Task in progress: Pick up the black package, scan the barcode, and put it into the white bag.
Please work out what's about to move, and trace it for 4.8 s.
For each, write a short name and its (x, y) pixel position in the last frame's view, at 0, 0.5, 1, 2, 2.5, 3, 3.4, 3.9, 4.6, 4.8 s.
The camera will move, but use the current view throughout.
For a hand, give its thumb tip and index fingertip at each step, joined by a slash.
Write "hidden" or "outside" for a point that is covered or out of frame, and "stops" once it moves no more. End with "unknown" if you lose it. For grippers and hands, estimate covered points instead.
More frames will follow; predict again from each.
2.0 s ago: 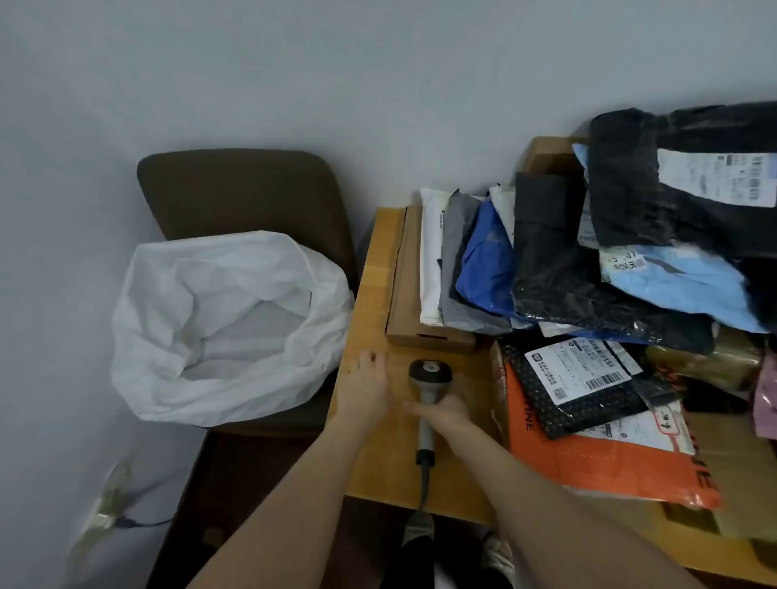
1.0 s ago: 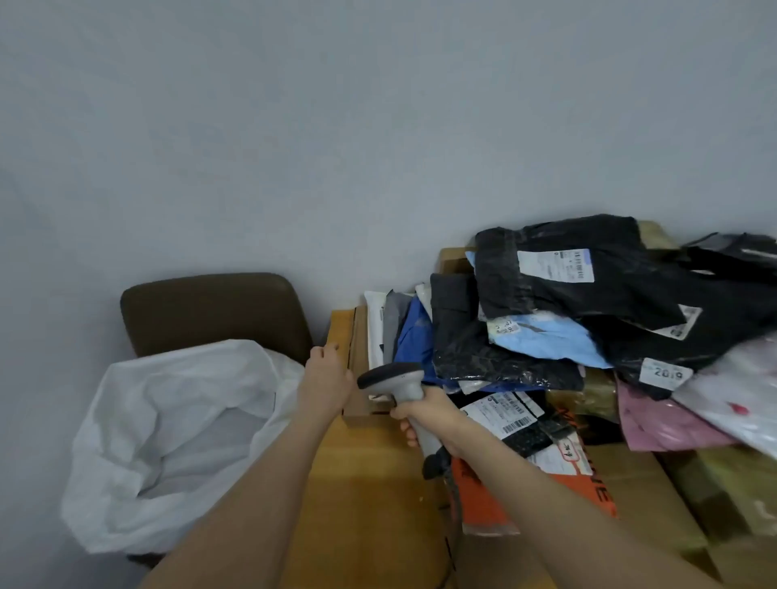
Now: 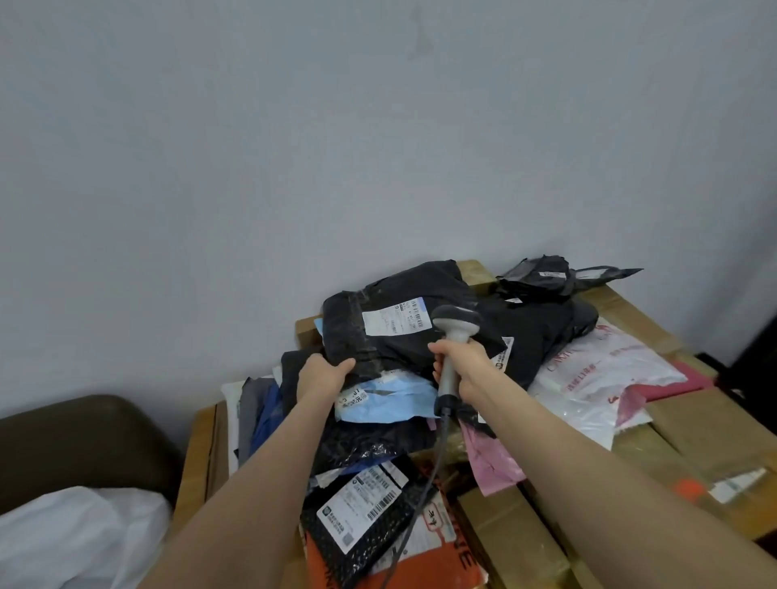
gray handheld barcode scanner: (453, 350) (419, 349) (385, 398) (324, 432) (234, 506) (219, 524) (225, 520) (202, 523) outside outside
large glossy black package: (398, 318) (354, 352) (329, 430) (272, 410) (218, 436) (210, 447) (205, 453) (177, 467) (13, 494) outside
left hand: (353, 357)/(331, 366) (274, 369)/(273, 374) (281, 411)/(263, 382) (188, 424)/(191, 413) (130, 463)/(128, 458) (122, 478)/(120, 472) (112, 484)/(111, 479) (79, 503)/(83, 498) outside outside
right hand: (429, 351)/(436, 351) (391, 343)/(401, 342) (349, 394)/(373, 384) (295, 426)/(303, 433) (202, 511)/(206, 528) (187, 530)/(186, 551) (194, 529)/(194, 550) (162, 536)/(170, 538) outside outside

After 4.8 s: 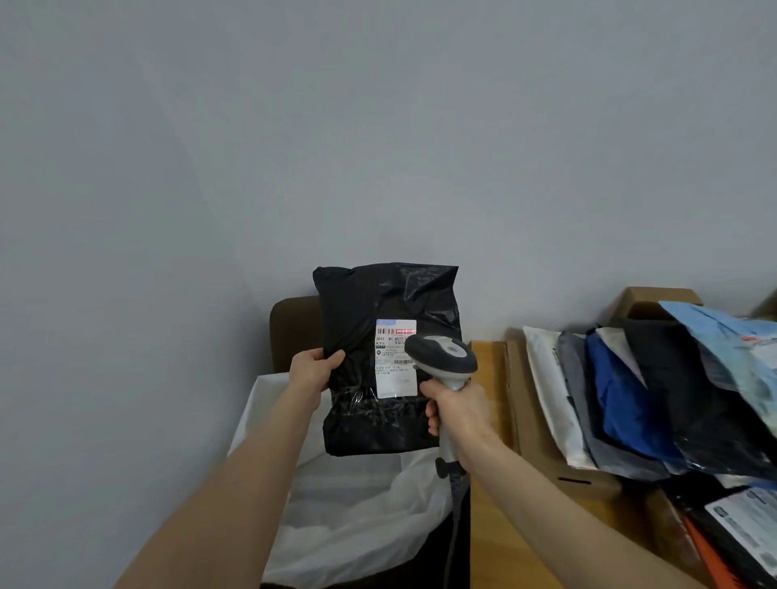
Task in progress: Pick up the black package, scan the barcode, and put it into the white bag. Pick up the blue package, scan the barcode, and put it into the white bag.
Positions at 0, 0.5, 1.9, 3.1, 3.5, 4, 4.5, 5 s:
gray handheld barcode scanner: (448, 390) (403, 390) (397, 431) outside outside outside outside outside
large glossy black package: (391, 358) (329, 460) (347, 457) (438, 469) stops
light blue package: (743, 358) (743, 358) (743, 358) (743, 358) (740, 379) (652, 383) (684, 370) (692, 366)
left hand: (341, 353)/(337, 354) (299, 415)/(294, 419) (343, 446)/(336, 413) (770, 421)/(709, 372) (756, 371)/(754, 377) (662, 376)/(644, 379) (700, 376)/(683, 364) (734, 401)/(707, 395)
right hand: (423, 391)/(424, 399) (384, 389)/(386, 391) (381, 421)/(383, 430) outside outside (776, 390)/outside outside outside

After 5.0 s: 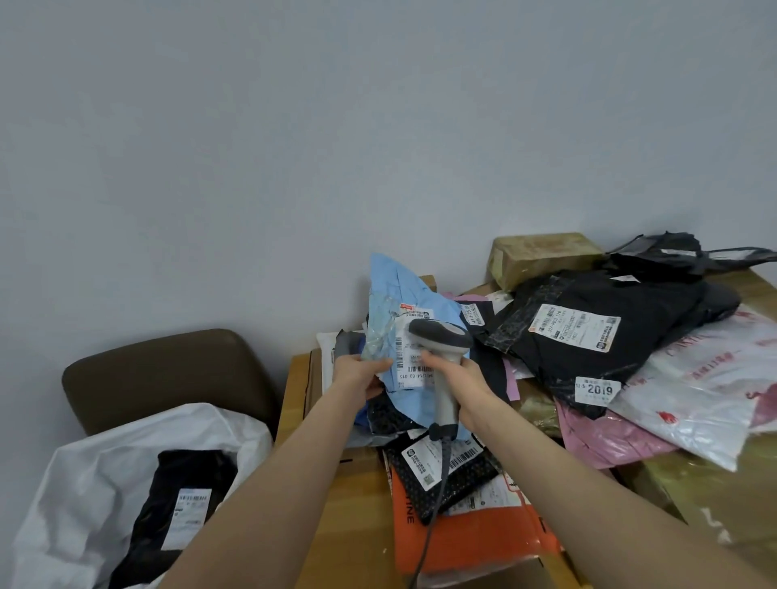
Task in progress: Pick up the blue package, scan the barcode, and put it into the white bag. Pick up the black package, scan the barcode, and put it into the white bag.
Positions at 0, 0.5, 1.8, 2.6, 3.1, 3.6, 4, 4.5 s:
gray handheld barcode scanner: (444, 367) (440, 432) (425, 441) (199, 430) (174, 457) (205, 466) (211, 470) (214, 462)
light blue package: (410, 340) (390, 347) (373, 350) (149, 435) (136, 508) (185, 496) (189, 500) (186, 494)
left hand: (393, 366)/(381, 365) (357, 366)/(346, 363) (341, 370)/(331, 367) (100, 450)/(98, 452) (101, 515)/(95, 520) (177, 534)/(174, 485) (190, 510)/(198, 480) (188, 441)/(198, 421)
right hand: (417, 354)/(423, 356) (411, 423)/(416, 432) (394, 432)/(396, 437) (176, 430)/(177, 434) (160, 455)/(158, 463) (194, 466)/(192, 471) (201, 469)/(198, 473) (195, 453)/(197, 460)

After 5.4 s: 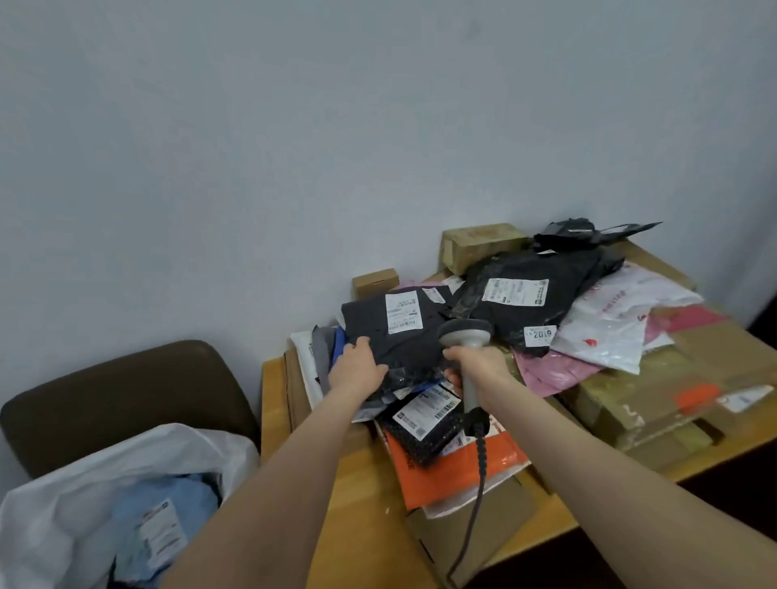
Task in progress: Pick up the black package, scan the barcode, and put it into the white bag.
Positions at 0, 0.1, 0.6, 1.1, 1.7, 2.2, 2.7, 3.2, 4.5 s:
gray handheld barcode scanner: (469, 364) (470, 348) (444, 320) (438, 319) (416, 356) (421, 352) (417, 376) (422, 383) (330, 425)
black package with two labels: (403, 336) (402, 334) (398, 341) (390, 345) (378, 361) (376, 358) (380, 376) (361, 354) (276, 360)
left hand: (385, 363)/(366, 339) (391, 351)/(359, 329) (358, 331)/(358, 334) (348, 332)/(343, 333) (350, 349)/(334, 366) (336, 366)/(326, 365) (341, 391)/(333, 402) (338, 389)/(323, 392) (249, 399)/(239, 400)
right hand: (444, 356)/(451, 361) (446, 341)/(450, 349) (424, 311)/(433, 318) (419, 310)/(427, 315) (390, 350)/(401, 354) (399, 347)/(402, 353) (393, 372)/(400, 372) (397, 375)/(404, 385) (305, 428)/(306, 436)

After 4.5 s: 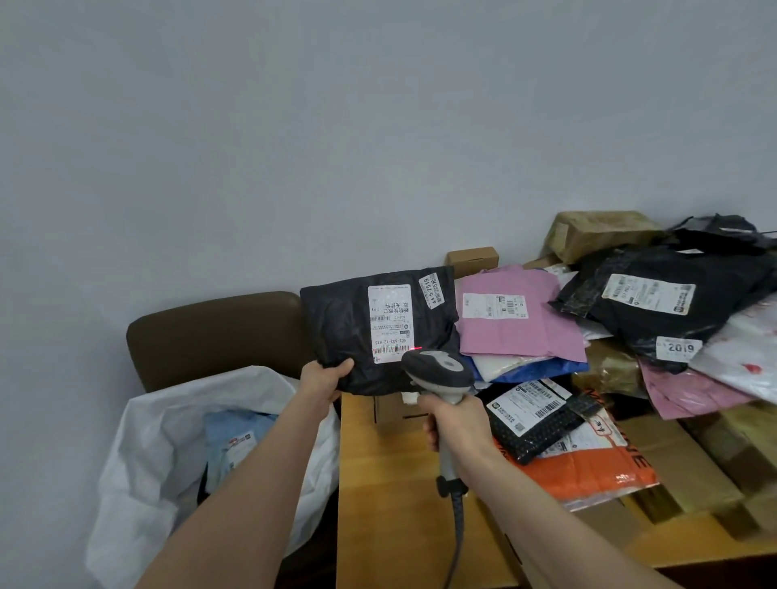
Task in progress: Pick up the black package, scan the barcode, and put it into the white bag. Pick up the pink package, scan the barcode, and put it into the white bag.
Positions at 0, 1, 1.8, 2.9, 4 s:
gray handheld barcode scanner: (446, 407) (323, 389) (249, 435) (375, 433) (558, 334)
black package with two labels: (382, 328) (232, 391) (207, 463) (218, 462) (218, 462)
left hand: (353, 362)/(339, 360) (206, 419)/(193, 425) (234, 489)/(225, 446) (320, 417)/(318, 391) (494, 315)/(484, 321)
right hand: (419, 405)/(420, 414) (302, 393)/(303, 397) (234, 438)/(237, 441) (347, 420)/(353, 431) (536, 318)/(544, 327)

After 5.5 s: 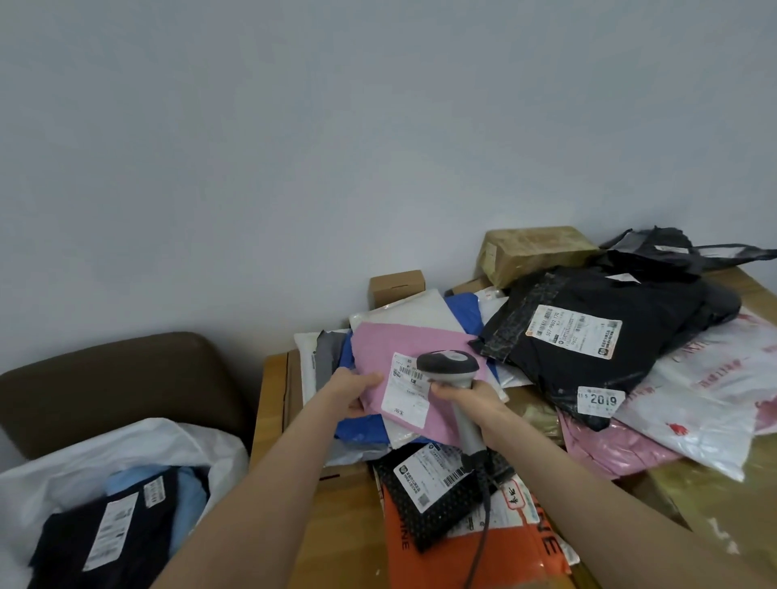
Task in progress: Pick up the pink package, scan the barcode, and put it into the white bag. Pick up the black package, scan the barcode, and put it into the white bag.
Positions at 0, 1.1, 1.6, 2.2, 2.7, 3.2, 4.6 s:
gray handheld barcode scanner: (456, 396) (438, 450) (430, 449) (388, 427) (205, 479) (130, 488) (207, 511)
pink package with white label: (415, 379) (377, 374) (372, 371) (329, 367) (103, 462) (6, 533) (76, 524)
left hand: (386, 378)/(370, 380) (350, 402)/(336, 402) (345, 400)/(332, 399) (306, 397)/(297, 397) (99, 496)/(92, 496) (21, 550)/(6, 557) (177, 465)/(181, 436)
right hand: (431, 387)/(440, 387) (410, 448)/(411, 463) (404, 446)/(404, 463) (361, 421)/(361, 430) (167, 479)/(179, 480) (113, 487)/(109, 496) (184, 495)/(189, 508)

